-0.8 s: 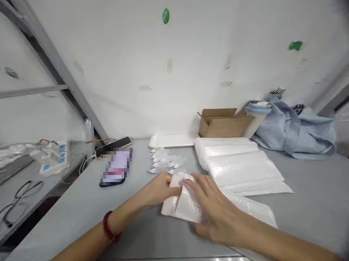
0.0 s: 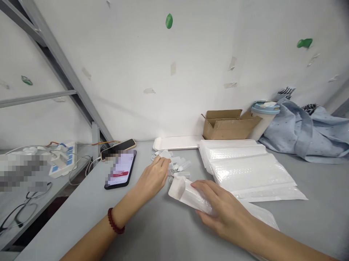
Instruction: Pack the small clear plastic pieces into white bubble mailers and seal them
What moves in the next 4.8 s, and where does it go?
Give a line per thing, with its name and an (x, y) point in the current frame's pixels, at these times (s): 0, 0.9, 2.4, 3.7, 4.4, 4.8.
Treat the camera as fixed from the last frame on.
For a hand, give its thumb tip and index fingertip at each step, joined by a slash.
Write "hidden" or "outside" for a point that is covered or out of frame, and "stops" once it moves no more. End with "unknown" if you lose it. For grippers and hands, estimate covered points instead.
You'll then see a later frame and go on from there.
white bubble mailer: (224, 214) (227, 212) (228, 222) (226, 218) (227, 216) (232, 220)
small clear plastic piece: hidden (166, 158) (178, 192) hidden hidden hidden
small clear plastic piece: hidden hidden hidden (167, 173) (178, 173) (185, 182)
left hand: (164, 169)/(171, 167) (165, 160)/(163, 143) (174, 175)/(174, 186) (161, 174)/(166, 171) (176, 170)/(171, 167) (184, 179)/(182, 180)
right hand: (203, 208)/(190, 186) (203, 204)/(193, 179) (205, 193)/(199, 175) (204, 217)/(190, 185) (205, 205)/(195, 176) (204, 202)/(197, 176)

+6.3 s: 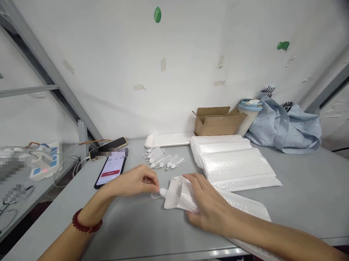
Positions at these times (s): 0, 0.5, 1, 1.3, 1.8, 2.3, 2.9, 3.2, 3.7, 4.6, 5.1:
white bubble mailer: (218, 213) (223, 217) (220, 216) (219, 217) (185, 205) (186, 213) (209, 215) (230, 211) (232, 144) (225, 140) (225, 140)
left hand: (162, 189)/(161, 194) (178, 207)/(174, 212) (185, 203)/(178, 219) (185, 201)/(173, 210) (177, 175)/(174, 157) (182, 177)/(186, 173) (176, 202)/(186, 175) (183, 172)/(186, 174) (205, 137)/(201, 144) (170, 141)/(170, 137) (175, 145)/(174, 140)
right hand: (194, 210)/(181, 179) (196, 215)/(181, 179) (184, 204)/(183, 175) (187, 189)/(184, 176) (187, 184)/(179, 175) (188, 177)/(184, 173) (197, 173)/(194, 170) (195, 177)/(186, 174) (195, 185)/(186, 182) (191, 184)/(189, 188) (192, 184)/(188, 185)

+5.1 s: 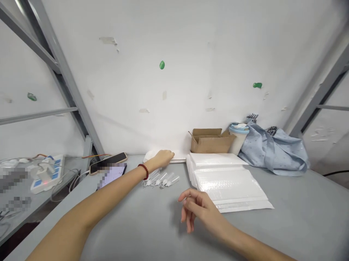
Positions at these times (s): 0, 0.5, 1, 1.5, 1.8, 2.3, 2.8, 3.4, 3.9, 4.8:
white bubble mailer: (172, 155) (157, 149) (187, 200) (182, 211) (192, 210) (185, 213) (194, 211) (194, 208) (188, 208) (183, 210)
left hand: (172, 161)/(172, 157) (154, 152)/(154, 152) (172, 203)/(178, 195) (154, 187)/(155, 193) (168, 199)/(169, 204) (173, 210)/(174, 208) (172, 210)/(163, 213) (149, 177)/(148, 176) (151, 177)/(151, 177) (159, 183)/(156, 188)
right hand: (184, 200)/(181, 201) (186, 187)/(184, 192) (196, 186)/(187, 180) (191, 201)/(183, 185) outside/(175, 192) (186, 231)/(172, 194) (189, 231)/(171, 200) (188, 214)/(178, 196) (187, 210)/(178, 193) (185, 214)/(177, 188)

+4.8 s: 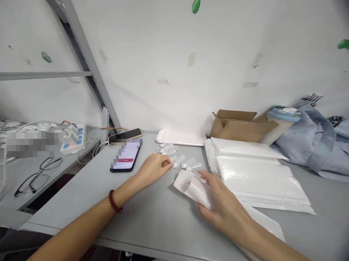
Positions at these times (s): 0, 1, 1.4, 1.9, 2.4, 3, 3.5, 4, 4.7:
white bubble mailer: (229, 212) (232, 213) (232, 218) (235, 216) (236, 215) (234, 220) (237, 223) (234, 227) (216, 229)
small clear plastic piece: (179, 162) (185, 181) hidden hidden hidden hidden hidden hidden hidden
small clear plastic piece: hidden (171, 158) (171, 158) (170, 159) (178, 177) hidden hidden hidden hidden
left hand: (175, 164)/(172, 168) (184, 180)/(179, 186) (187, 200)/(180, 208) (166, 164)/(163, 165) (171, 175)/(166, 181) (188, 197)/(186, 208) (192, 189)/(186, 194) (184, 184)/(175, 190) (193, 181)/(196, 186)
right hand: (205, 201)/(197, 173) (206, 202)/(198, 174) (204, 209)/(194, 180) (205, 203)/(197, 178) (205, 201)/(198, 175) (202, 210)/(192, 183) (201, 201)/(200, 177) (195, 207)/(198, 176) (203, 185)/(204, 184)

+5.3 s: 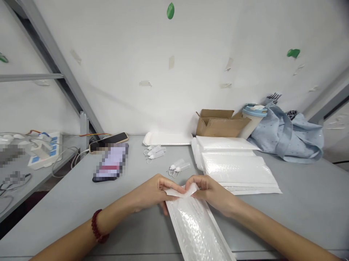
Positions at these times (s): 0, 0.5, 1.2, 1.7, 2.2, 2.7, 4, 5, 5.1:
white bubble mailer: (196, 231) (196, 230) (247, 158) (232, 140) stops
white bubble mailer: (168, 138) (168, 138) (168, 138) (168, 138) (168, 138) (175, 136) (209, 203) (217, 207) (219, 209)
left hand: (182, 199)/(187, 194) (175, 196)/(183, 196) (195, 147)/(190, 153) (203, 129)/(201, 138) (176, 144)/(172, 141) (168, 139)/(174, 139) (164, 163)/(167, 166) (175, 179)/(168, 187) (172, 171)/(164, 178)
right hand: (193, 196)/(188, 193) (193, 193)/(188, 188) (197, 169)/(188, 182) (194, 174)/(189, 181) (190, 178)/(190, 181) (187, 189)/(186, 189) (198, 181)/(190, 178) (197, 210)/(182, 182) (198, 209)/(184, 182)

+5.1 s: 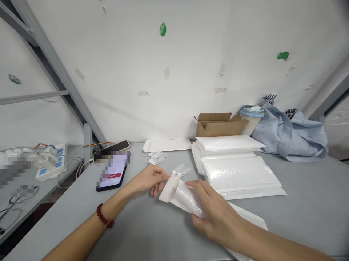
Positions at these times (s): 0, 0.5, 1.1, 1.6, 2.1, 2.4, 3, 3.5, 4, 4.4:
white bubble mailer: (214, 213) (213, 218) (213, 218) (220, 221) (221, 218) (222, 220) (221, 218) (216, 216) stops
small clear plastic piece: (184, 173) (184, 173) (184, 173) (184, 173) (163, 173) hidden hidden hidden hidden hidden
small clear plastic piece: (159, 160) (159, 160) (159, 160) (159, 160) (159, 160) (159, 160) (159, 159) (161, 183) hidden hidden
left hand: (173, 177)/(166, 184) (168, 171)/(166, 175) (173, 193)/(173, 202) (172, 173)/(173, 171) (155, 163)/(153, 168) (176, 197)/(178, 202) (156, 161)/(154, 160) (157, 187)/(158, 189) (174, 205)/(174, 213) (174, 202)/(174, 210)
right hand: (199, 215)/(184, 188) (198, 221)/(183, 192) (198, 216)/(183, 189) (200, 222)/(183, 195) (199, 218)/(185, 191) (197, 215)/(185, 182) (199, 217)/(185, 184) (197, 215)/(185, 184) (195, 215)/(184, 186) (196, 217)/(182, 187)

